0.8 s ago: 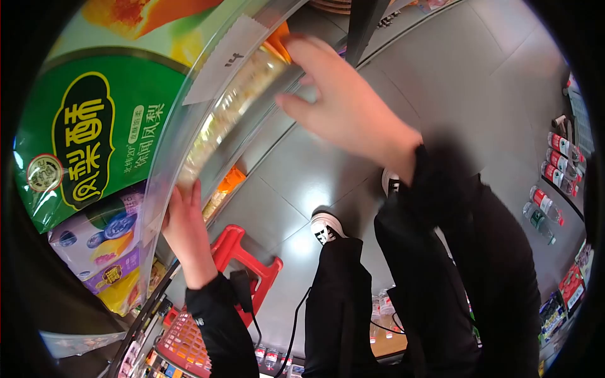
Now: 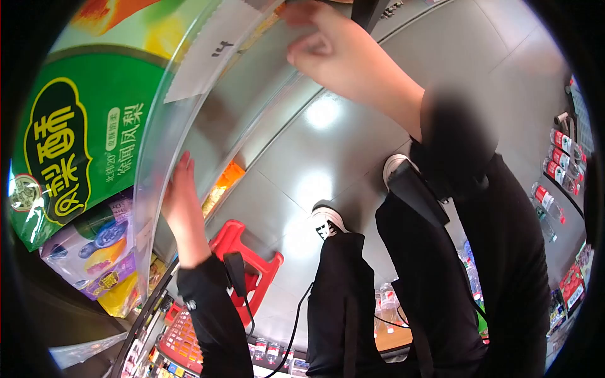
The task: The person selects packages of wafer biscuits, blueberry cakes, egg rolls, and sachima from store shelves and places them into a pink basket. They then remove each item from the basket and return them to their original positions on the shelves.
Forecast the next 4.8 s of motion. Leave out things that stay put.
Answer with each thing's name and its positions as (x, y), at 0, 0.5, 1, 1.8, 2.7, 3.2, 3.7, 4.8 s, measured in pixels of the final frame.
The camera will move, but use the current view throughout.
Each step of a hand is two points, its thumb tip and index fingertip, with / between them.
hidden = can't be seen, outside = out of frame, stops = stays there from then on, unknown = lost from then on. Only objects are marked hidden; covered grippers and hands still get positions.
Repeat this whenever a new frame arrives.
orange sachima pack: (257, 33) (207, 72) (207, 72) (207, 72) (207, 72) hidden hidden hidden
orange sachima pack: hidden (295, 78) (277, 92) (276, 102) (315, 191) (242, 160) (226, 120) (216, 138)
left hand: (176, 164)/(169, 152) (271, 173)/(268, 161) (237, 125)/(226, 121) (228, 123)/(231, 119) (268, 232)/(263, 212) (205, 236)/(172, 205) (197, 198)/(161, 171) (225, 281)/(196, 258)
right hand: (297, 58)/(281, 21) (342, 117)/(339, 102) (296, 73)/(297, 56) (295, 78)/(304, 60) (358, 178)/(369, 142) (312, 133)/(322, 74) (289, 85)/(264, 22) (349, 196)/(333, 152)

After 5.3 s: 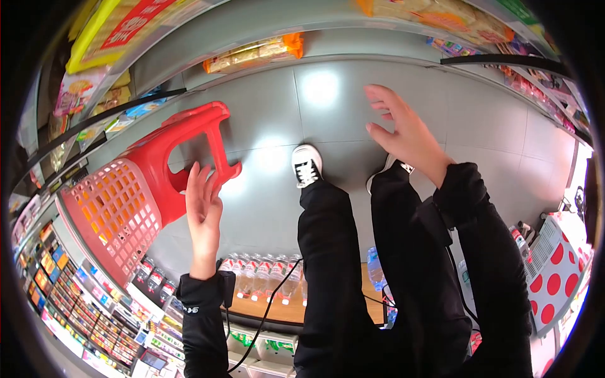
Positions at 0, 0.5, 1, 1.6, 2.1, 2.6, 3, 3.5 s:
orange sachima pack: (253, 54) (253, 54) (253, 54) (260, 52) (267, 78) (249, 15) hidden hidden
left hand: (216, 196)/(197, 166) (215, 107)/(210, 95) (212, 80)/(206, 82) (213, 66)/(213, 66) (181, 120)/(186, 103) (163, 45)/(171, 31) (193, 10)/(193, 7) (222, 100)/(229, 91)
right hand: (371, 126)/(369, 92) (346, 73)/(357, 59) (299, 68)/(309, 61) (286, 54)/(294, 53) (325, 102)/(331, 83) (311, 6)/outside (320, 1)/outside (316, 100)/(312, 79)

